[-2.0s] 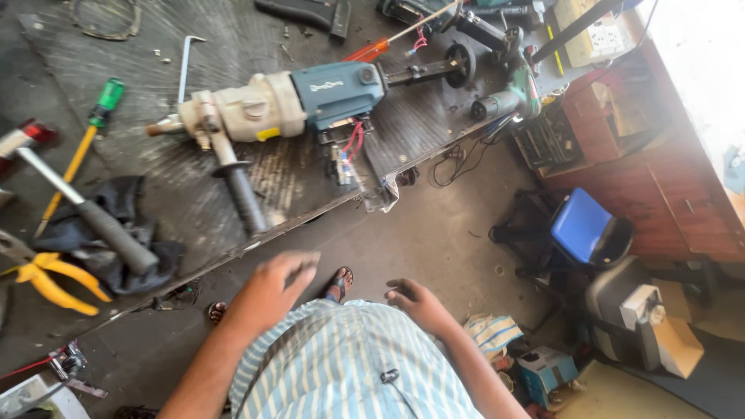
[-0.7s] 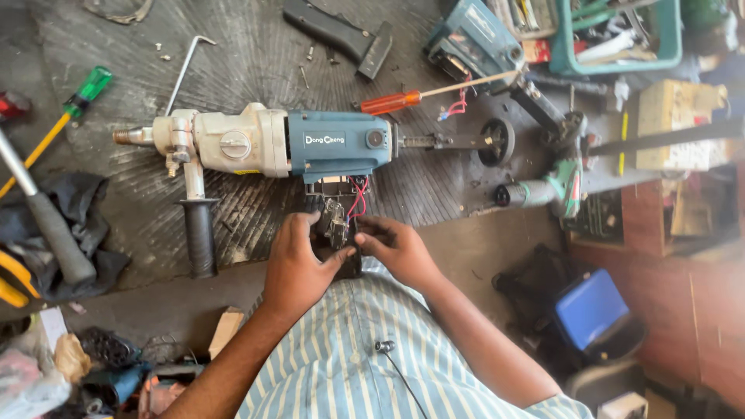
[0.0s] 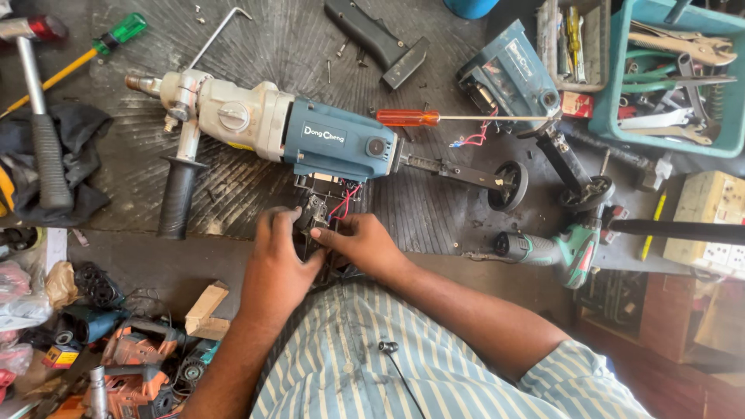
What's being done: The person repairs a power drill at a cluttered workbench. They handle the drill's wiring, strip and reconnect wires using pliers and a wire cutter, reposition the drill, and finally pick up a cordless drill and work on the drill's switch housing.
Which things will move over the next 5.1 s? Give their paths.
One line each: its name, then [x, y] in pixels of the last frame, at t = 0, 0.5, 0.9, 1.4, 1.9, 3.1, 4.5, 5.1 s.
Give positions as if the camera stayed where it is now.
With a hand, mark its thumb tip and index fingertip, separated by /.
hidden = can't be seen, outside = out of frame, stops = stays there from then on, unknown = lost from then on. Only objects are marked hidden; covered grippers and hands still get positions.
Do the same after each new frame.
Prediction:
left hand: [322, 249]/[297, 207] [321, 252]/[300, 209] [326, 263]/[295, 205] [342, 295]/[285, 221] [345, 275]/[292, 222] [318, 303]/[267, 225] [294, 237]/[290, 235] [436, 325]/[448, 318]
right hand: [316, 234]/[325, 243] [319, 236]/[324, 246] [320, 237]/[323, 241] [321, 238]/[324, 236] [320, 238]/[320, 236] [328, 254]/[329, 242] [412, 328]/[412, 324] [477, 408]/[472, 409]

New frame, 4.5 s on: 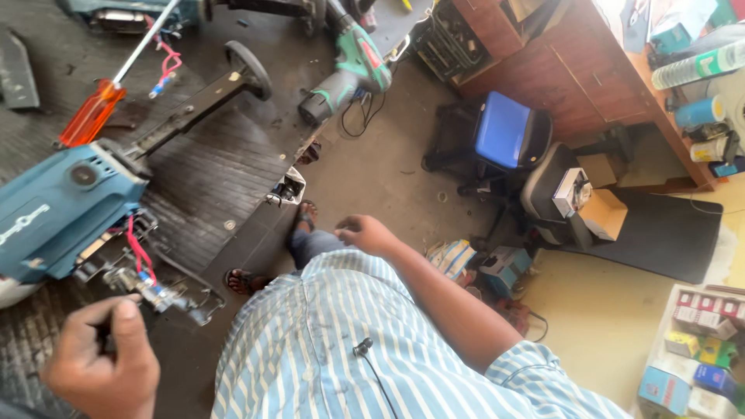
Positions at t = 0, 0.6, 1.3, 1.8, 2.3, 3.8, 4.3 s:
black power cable piece: hidden hidden hidden hidden [319, 186] [382, 291] [304, 314]
left hand: [131, 306]/[131, 307] [344, 213]/[346, 199] [335, 227]/[329, 225] [313, 211]/[300, 198] [339, 202]/[332, 199] [325, 377]/[321, 368] [306, 344]/[303, 323]
right hand: [338, 233]/[338, 230] [438, 219]/[438, 223] [433, 267]/[427, 270] [358, 319]/[350, 321] [362, 313]/[356, 319] [393, 199]/[386, 193] [323, 320]/[289, 306]

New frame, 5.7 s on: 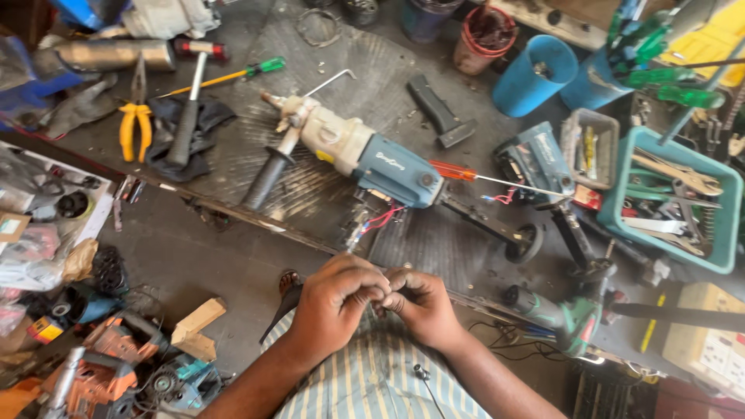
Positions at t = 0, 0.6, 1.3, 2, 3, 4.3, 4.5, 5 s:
yellow-handled long-nose pliers: [136, 109] [136, 109] [137, 163] [370, 302] [444, 334] [445, 357] [441, 355] [407, 360]
black power cable piece: [382, 298] [328, 277] [365, 298] [388, 309] [432, 306] [433, 314] [436, 336] [520, 372]
left hand: [381, 286]/[381, 284] [160, 137]/[122, 116] [161, 174]/[179, 176] [381, 317]/[391, 302] [412, 329]/[433, 295] [412, 353]/[419, 325] [403, 349]/[411, 323] outside/[359, 415]
right hand: [380, 300]/[381, 298] [325, 286]/[321, 278] [367, 312]/[364, 305] [384, 321]/[379, 322] [443, 343]/[428, 345] [442, 349]/[433, 354] [449, 367]/[437, 359] outside

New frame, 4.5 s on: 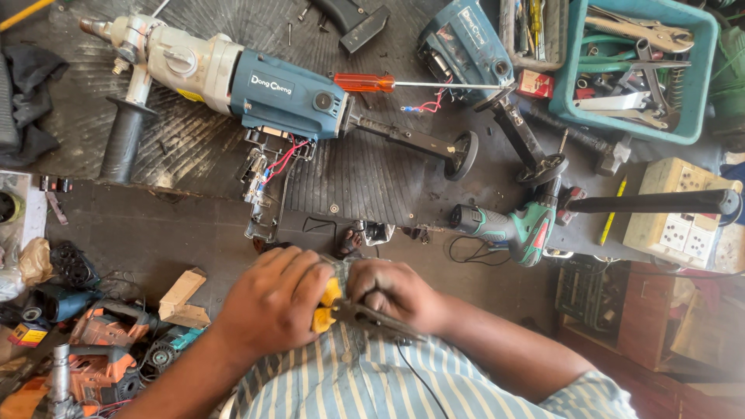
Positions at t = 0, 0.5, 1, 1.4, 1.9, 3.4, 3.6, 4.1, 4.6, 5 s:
yellow-handled long-nose pliers: [338, 307] [279, 331] [198, 364] [248, 365] [159, 376] [168, 338] [244, 305] [286, 292] [265, 279] [285, 285]
black power cable piece: [352, 279] [441, 303] [389, 282] [296, 303] [214, 337] [215, 356] [267, 308] [293, 277] [275, 274] [289, 271]
left hand: [322, 298]/[322, 271] [257, 416]/[260, 387] [271, 360]/[278, 318] [280, 327]/[263, 304] [181, 363]/[178, 344] [147, 344]/[148, 322] [233, 319]/[227, 308] [278, 306]/[273, 302] [264, 290]/[253, 286] [276, 300]/[276, 296]
right hand: [365, 311]/[359, 303] [431, 408]/[423, 393] [396, 309]/[385, 328] [309, 325]/[295, 315] [215, 337]/[204, 327] [226, 329]/[198, 323] [286, 275]/[269, 276] [324, 249]/[319, 251] [289, 244]/[270, 241] [315, 241]/[312, 241]

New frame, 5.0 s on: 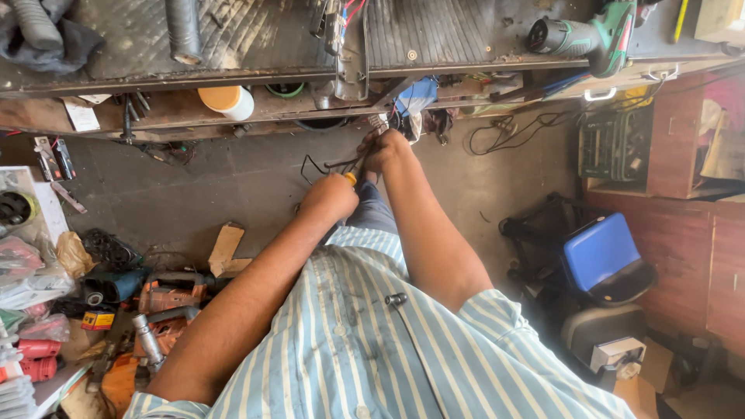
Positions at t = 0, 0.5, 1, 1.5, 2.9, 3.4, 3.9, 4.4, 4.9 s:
yellow-handled long-nose pliers: [353, 177] [338, 201] [323, 195] [342, 212] [340, 125] [323, 160] [272, 106] outside outside
black power cable piece: [353, 163] [359, 164] [358, 206] [377, 194] [409, 126] [386, 154] [447, 120] [376, 110] [322, 171]
left hand: [349, 193]/[345, 193] [328, 220]/[316, 214] [350, 216]/[355, 204] [375, 209]/[365, 198] [380, 117]/[371, 115] [360, 146]/[351, 148] [309, 117]/[278, 96] [252, 43]/[224, 0] [262, 155]/[300, 170]
right hand: [369, 126]/[371, 124] [382, 125]/[386, 125] [381, 210]/[366, 215] [388, 203]/[389, 184] [412, 148]/[411, 136] [416, 170]/[414, 173] [464, 99]/[448, 113] [384, 137]/[366, 119] [335, 200]/[324, 197]

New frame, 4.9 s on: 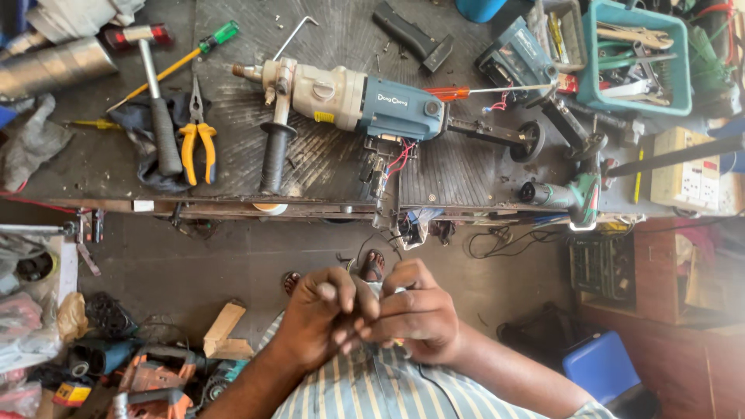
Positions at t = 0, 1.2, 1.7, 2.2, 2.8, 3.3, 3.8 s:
yellow-handled long-nose pliers: [197, 122] [197, 122] [197, 122] [197, 122] [197, 122] [195, 124] [176, 129]
black power cable piece: [368, 308] [374, 320] [397, 351] [381, 394] [361, 290] [367, 270] [406, 248]
left hand: [328, 293]/[350, 304] [348, 296]/[369, 301] [376, 387]/[366, 388] outside [278, 224]/[274, 233] [206, 147]/[163, 133] [195, 142]/[171, 131]
right hand: [375, 332]/[368, 329] [395, 358]/[387, 365] outside outside [366, 278]/[353, 271] [377, 273]/[372, 257] [411, 247]/[407, 255]

